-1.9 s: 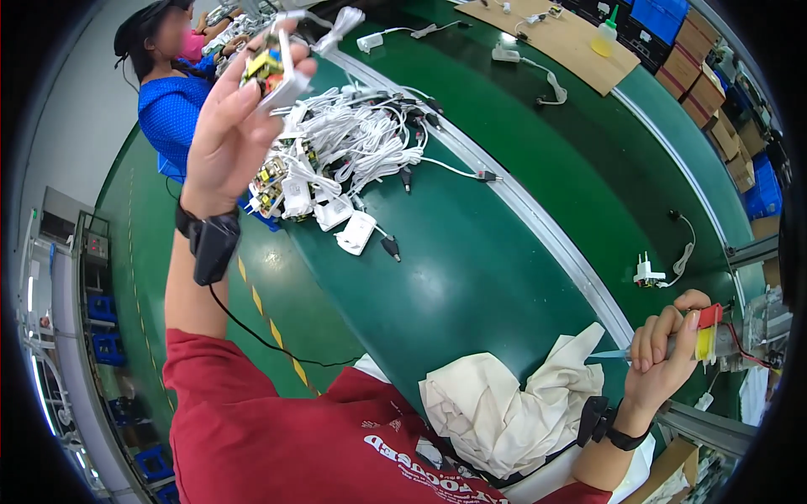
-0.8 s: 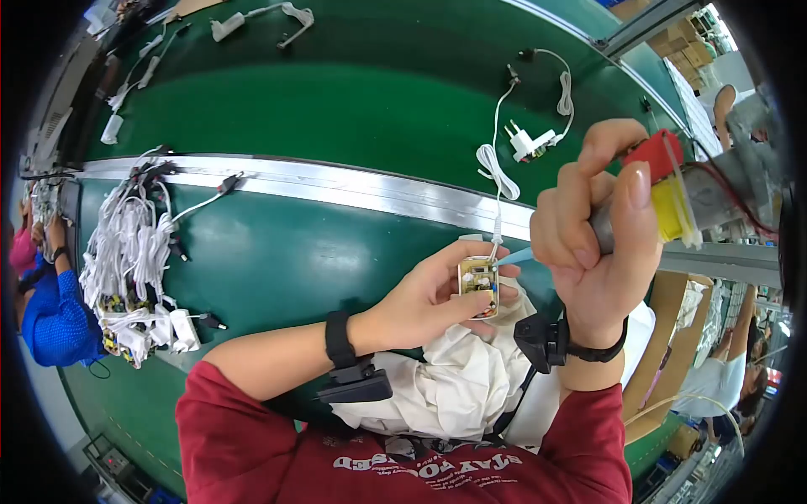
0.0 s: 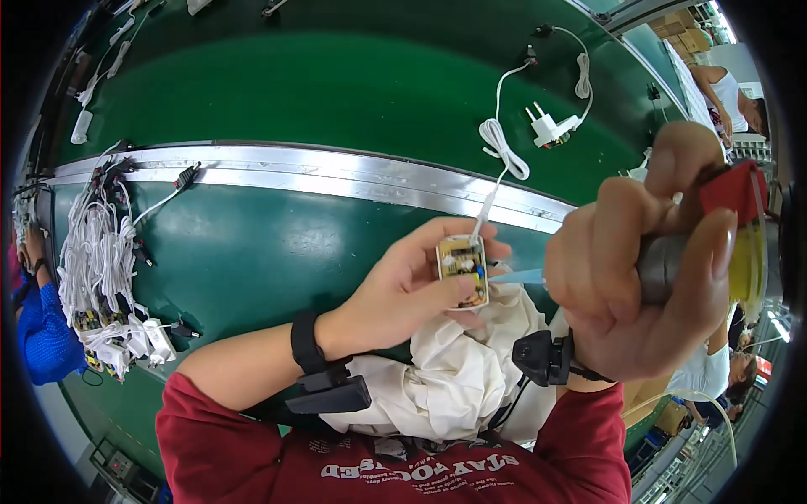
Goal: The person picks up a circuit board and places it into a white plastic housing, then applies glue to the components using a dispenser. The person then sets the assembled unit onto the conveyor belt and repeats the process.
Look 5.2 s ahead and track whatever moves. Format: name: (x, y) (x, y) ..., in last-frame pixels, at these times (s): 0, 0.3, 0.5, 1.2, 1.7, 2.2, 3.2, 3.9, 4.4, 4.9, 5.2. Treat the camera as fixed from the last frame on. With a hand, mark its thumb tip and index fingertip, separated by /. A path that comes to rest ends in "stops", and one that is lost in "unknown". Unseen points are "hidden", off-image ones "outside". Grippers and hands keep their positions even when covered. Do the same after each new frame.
glue dispenser with red switch and blue nozzle: (738, 256) (734, 268) (738, 267) (723, 285) (746, 295) (730, 283) (671, 276) (724, 265) (729, 246) (711, 248) (714, 219)
open white power adapter with cable: (463, 271) (450, 261) (452, 259) (447, 263) (479, 241) (522, 152) stops
open white power adapter with cable: (199, 5) (199, 5) (199, 5) (199, 5) (199, 5) (199, 5) (349, 22) (433, 292) (430, 267) (419, 246) (418, 238)
left hand: (473, 284)/(492, 232) (465, 266)/(485, 216) (469, 266)/(487, 215) (459, 263)/(492, 214) (492, 245)/(513, 186) (462, 38)/(452, 19) outside (444, 305)/(471, 244) (437, 281)/(459, 225) (426, 246)/(447, 201) (426, 241)/(449, 196)
right hand: (741, 164)/(655, 165) (750, 244)/(659, 220) (757, 237)/(670, 222) (723, 204)/(607, 185) (729, 209)/(614, 160) (711, 260)/(618, 189) (612, 235)/(554, 190) (688, 157)/(597, 162) (688, 122)/(603, 133) (694, 147)/(594, 161) (665, 116)/(583, 139)

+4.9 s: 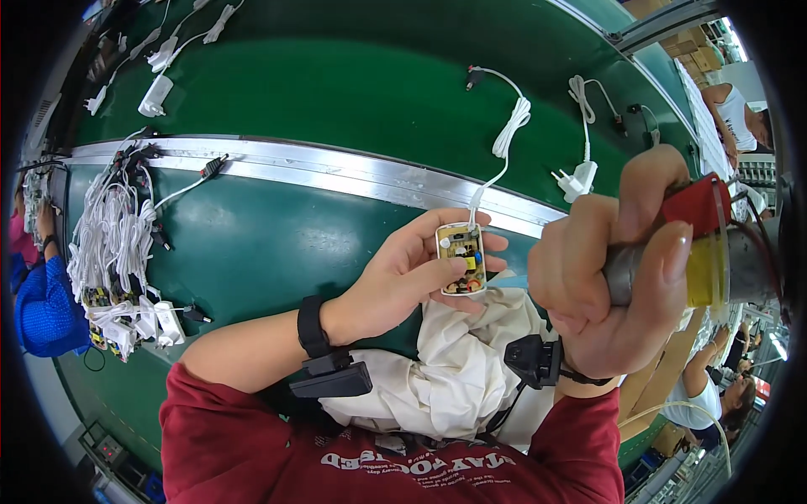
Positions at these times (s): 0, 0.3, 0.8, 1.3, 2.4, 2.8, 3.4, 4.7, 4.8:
glue dispenser with red switch and blue nozzle: (706, 266) (710, 246) (699, 268) (714, 267) (703, 260) (710, 253) (730, 221) (715, 216) (716, 209)
open white power adapter with cable: (462, 258) (461, 254) (479, 265) (483, 263) (586, 161) stops
open white power adapter with cable: (155, 96) (155, 96) (155, 96) (155, 96) (202, 85) (358, 34) (482, 282) (458, 237) (464, 234)
left hand: (464, 259)/(483, 219) (465, 255)/(485, 214) (468, 267)/(497, 222) (485, 260)/(509, 220) (223, 78)/(210, 67) (416, 41)/(410, 43) (493, 301)/(514, 250) (470, 247)/(490, 205) (470, 244)/(494, 204)
right hand: (699, 197)/(628, 200) (681, 170)/(618, 180) (689, 230)/(617, 204) (695, 219)/(610, 168) (669, 202)/(603, 170) (681, 190)/(616, 166) (704, 150)/(645, 147) (701, 164)/(628, 168) (701, 166)/(625, 165)

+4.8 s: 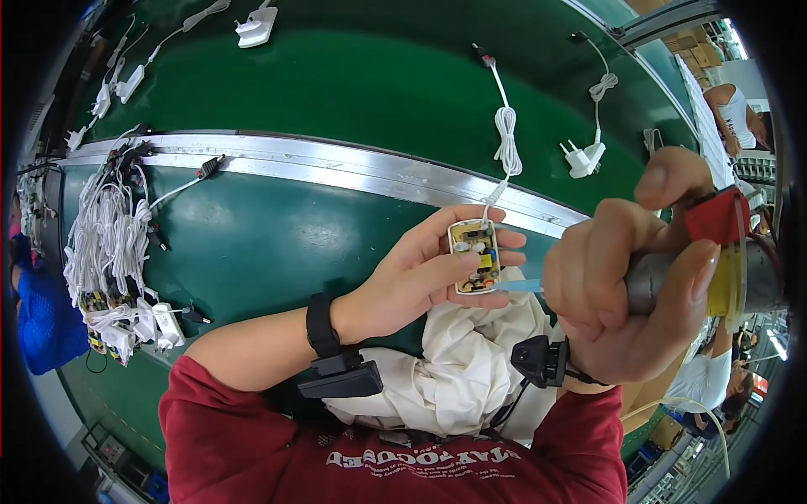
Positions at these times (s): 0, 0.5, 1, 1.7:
glue dispenser with red switch and blue nozzle: (725, 276) (706, 274) (711, 260) (663, 187)
open white power adapter with cable: (474, 256) (476, 254) (497, 204) (591, 162)
left hand: (476, 257)/(500, 214) (472, 245)/(504, 215) (482, 186)/(502, 160) (337, 10)/outside
right hand: (720, 236)/(646, 211) (697, 252)/(626, 212) (710, 218)/(611, 147) (635, 142)/(607, 123)

